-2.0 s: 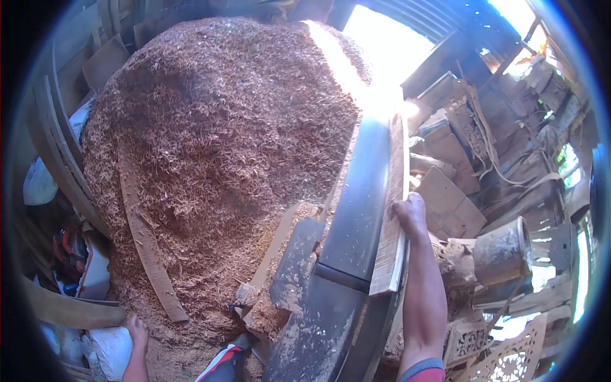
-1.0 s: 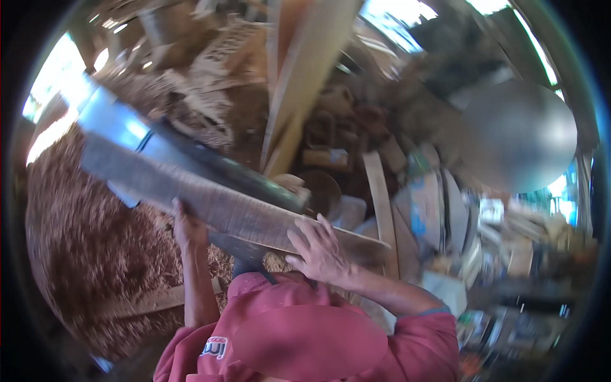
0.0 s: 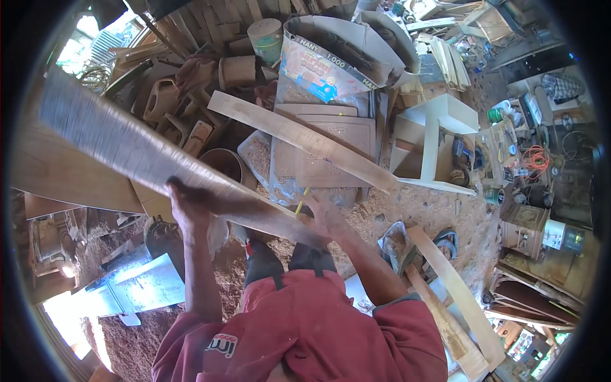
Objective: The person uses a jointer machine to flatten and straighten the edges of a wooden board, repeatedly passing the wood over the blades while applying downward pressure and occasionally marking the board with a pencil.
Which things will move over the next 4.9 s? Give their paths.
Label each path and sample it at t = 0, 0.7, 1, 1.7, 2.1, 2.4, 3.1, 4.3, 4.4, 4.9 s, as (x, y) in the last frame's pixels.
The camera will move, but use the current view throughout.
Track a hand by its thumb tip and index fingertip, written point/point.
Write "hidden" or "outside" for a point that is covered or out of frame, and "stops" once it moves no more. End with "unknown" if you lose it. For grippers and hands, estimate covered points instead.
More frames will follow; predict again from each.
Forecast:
dark weathered wooden board: (177, 177) (312, 131) (334, 240) (280, 201) (256, 189) (233, 189) (248, 181) (294, 134) (287, 130) (329, 101)
left hand: (169, 185)/(183, 176) (271, 176)/(276, 168) (348, 243)/(341, 226) (250, 236)/(249, 229) (260, 225)/(261, 210) (239, 225)/(241, 208) (259, 200)/(260, 189) (300, 165)/(308, 155) (287, 153)/(303, 147) (317, 123)/(319, 125)
right hand: (300, 217)/(300, 196) (272, 263)/(269, 245) (350, 231)/(357, 212) (337, 214)/(344, 221) (322, 199)/(339, 205) (303, 205)/(325, 211) (317, 194)/(330, 197) (368, 166)/(370, 168) (362, 167)/(364, 166) (356, 165)/(352, 142)

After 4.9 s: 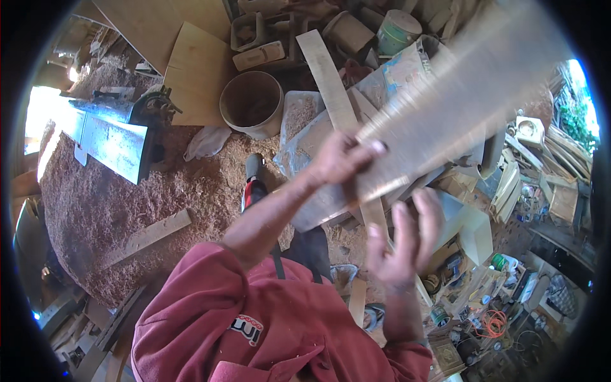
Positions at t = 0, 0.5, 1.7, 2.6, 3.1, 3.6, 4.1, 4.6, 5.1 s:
dark weathered wooden board: (411, 134) (316, 216) (305, 161) (380, 118) (373, 119) (368, 122) (360, 129) (368, 127) (367, 116)
pale wooden board: (344, 119) (344, 119) (344, 119) (345, 126) (341, 124) (337, 114) (329, 114) (328, 125) (315, 109)
left hand: (381, 142)/(380, 145) (353, 243)/(352, 230) (303, 153)/(306, 159) (319, 93)/(316, 97) (316, 95)/(319, 100) (350, 134)/(324, 117) (351, 148)/(324, 128) stops
right hand: (381, 223)/(401, 200) (366, 251)/(378, 251) (374, 188)/(381, 179) (387, 137)/(395, 142) (380, 135)/(388, 134) (372, 138)/(385, 133) (356, 151)/(376, 141) stops

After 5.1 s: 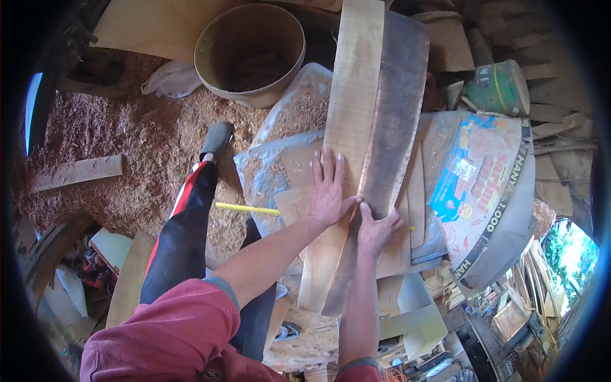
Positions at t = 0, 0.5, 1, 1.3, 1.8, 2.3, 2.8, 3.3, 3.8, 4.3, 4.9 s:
dark weathered wooden board: (392, 148) (395, 147) (398, 156) (368, 135) (343, 146) (348, 86) stops
pale wooden board: (347, 138) (352, 134) (328, 135) (328, 135) hidden hidden hidden hidden hidden hidden hidden
wooden board with orange-brown streak: (74, 173) (74, 173) (74, 173) (74, 173) (74, 173) (74, 173) (74, 173) (74, 173) (59, 186) (34, 203) (27, 223)
left hand: (359, 199)/(337, 153) (361, 198)/(339, 154) (329, 178)/(313, 156) (328, 178)/(313, 158) (323, 177)/(317, 165) (195, 248)/(194, 222) (144, 259)/(136, 248) (132, 264)/(132, 256) (124, 252)/(126, 246) (50, 184)/(55, 167) (68, 221)/(77, 216)
right hand: (362, 206)/(392, 209) (372, 204)/(392, 209) (399, 213)/(393, 218) (368, 206)/(365, 209) (349, 210)/(360, 206) (297, 277)/(308, 261) (189, 272)/(176, 250) (120, 178)/(106, 155) (113, 202)/(110, 181) (58, 245)/(68, 220) (63, 252)/(57, 235)

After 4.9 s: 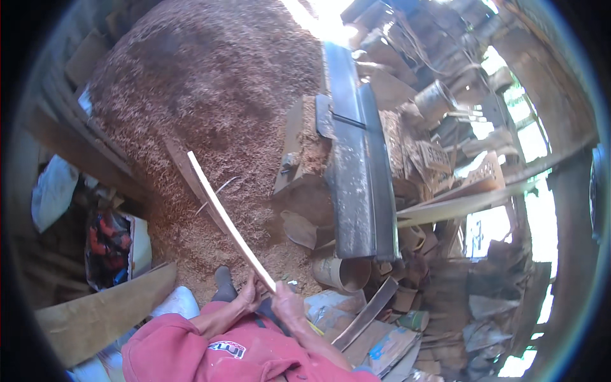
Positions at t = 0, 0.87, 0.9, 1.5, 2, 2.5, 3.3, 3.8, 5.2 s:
wooden board with orange-brown streak: (227, 225) (393, 249) (394, 247) (387, 225) (379, 200) (378, 190) (374, 178) (372, 171) (361, 145)
left hand: (251, 269)/(266, 276) (395, 250)/(370, 224) (396, 249)/(372, 222) (381, 205)/(367, 188) (375, 173)/(361, 156) (374, 165)/(359, 150) (371, 149)/(356, 133) (370, 138)/(357, 125) (360, 103)/(349, 95)
right hand: (272, 297)/(280, 287) (370, 311)/(377, 310) (371, 308)/(378, 308) (377, 274)/(386, 267) (372, 258)/(387, 235) (374, 247)/(387, 223) (372, 228)/(385, 203) (372, 215)/(384, 191) (370, 169)/(379, 147)

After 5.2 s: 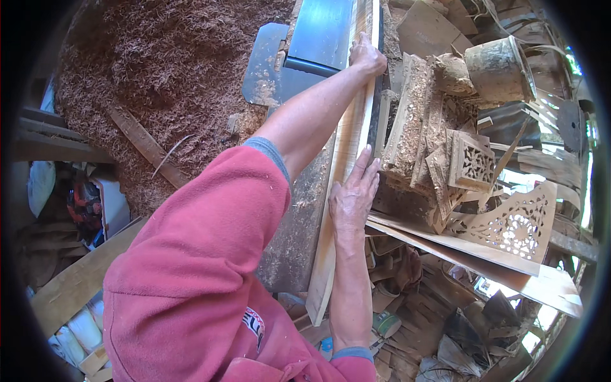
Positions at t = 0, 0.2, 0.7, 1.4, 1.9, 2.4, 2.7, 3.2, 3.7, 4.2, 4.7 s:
wooden board with orange-brown streak: (353, 129) (357, 119) (360, 95) (358, 88) (361, 88) (365, 74) (367, 46) (362, 42) (363, 26) outside outside
left hand: (373, 53)/(359, 37) (379, 48)/(364, 30) (387, 26)/(364, 13) (367, 169)/(343, 129) (368, 210)/(350, 171) (376, 172)/(356, 137) (378, 161)/(360, 129) (373, 141)/(355, 113) (381, 91)/(361, 67) (383, 51)/(365, 34) (388, 41)/(369, 25)
right hand: (347, 182)/(372, 149) (349, 170)/(376, 137) (354, 135)/(381, 100) (358, 95)/(385, 64) (364, 75)/(391, 43) (366, 51)/(390, 23) (371, 49)/(395, 22) (357, 90)/(384, 62) (365, 52)/(386, 28) (367, 17)/(381, 6) (370, 10)/outside

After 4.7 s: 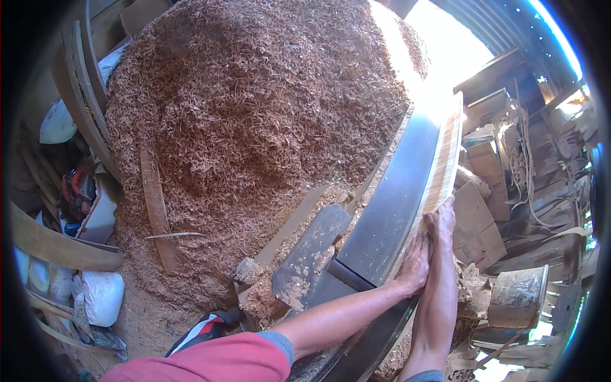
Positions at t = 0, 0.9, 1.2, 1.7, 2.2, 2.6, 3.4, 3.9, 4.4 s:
wooden board with orange-brown streak: (439, 186) (421, 311) outside outside outside outside outside outside (331, 380)
left hand: (433, 258)/(423, 231) (359, 340)/(366, 330) (368, 336)/(369, 348) outside outside outside/(321, 378) (359, 365)/(356, 338) (371, 347)/(369, 318) (384, 332)/(382, 302)
right hand: (430, 209)/(447, 198) outside/(416, 372) outside outside outside outside outside outside outside

